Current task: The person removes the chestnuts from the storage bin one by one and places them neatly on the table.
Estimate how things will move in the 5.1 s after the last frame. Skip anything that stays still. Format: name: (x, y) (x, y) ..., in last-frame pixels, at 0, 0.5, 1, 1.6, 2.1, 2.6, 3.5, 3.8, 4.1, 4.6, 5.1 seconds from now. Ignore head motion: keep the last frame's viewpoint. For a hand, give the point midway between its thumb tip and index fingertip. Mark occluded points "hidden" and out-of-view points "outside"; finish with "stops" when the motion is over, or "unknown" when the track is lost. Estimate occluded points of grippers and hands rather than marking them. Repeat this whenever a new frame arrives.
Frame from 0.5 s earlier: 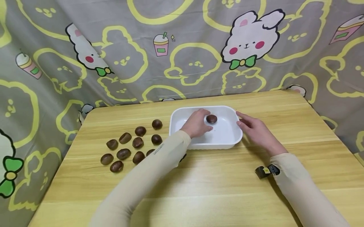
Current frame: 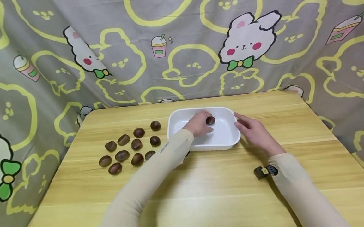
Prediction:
dark brown chestnut: (210, 120) (210, 122) (209, 125) (205, 126) (187, 127) (164, 135) (138, 163) (134, 170) (134, 172) (137, 174) hidden
left hand: (213, 124) (210, 125) (211, 126) (207, 127) (189, 129) (166, 137) (139, 166) (136, 174) (136, 177) (138, 179) unknown

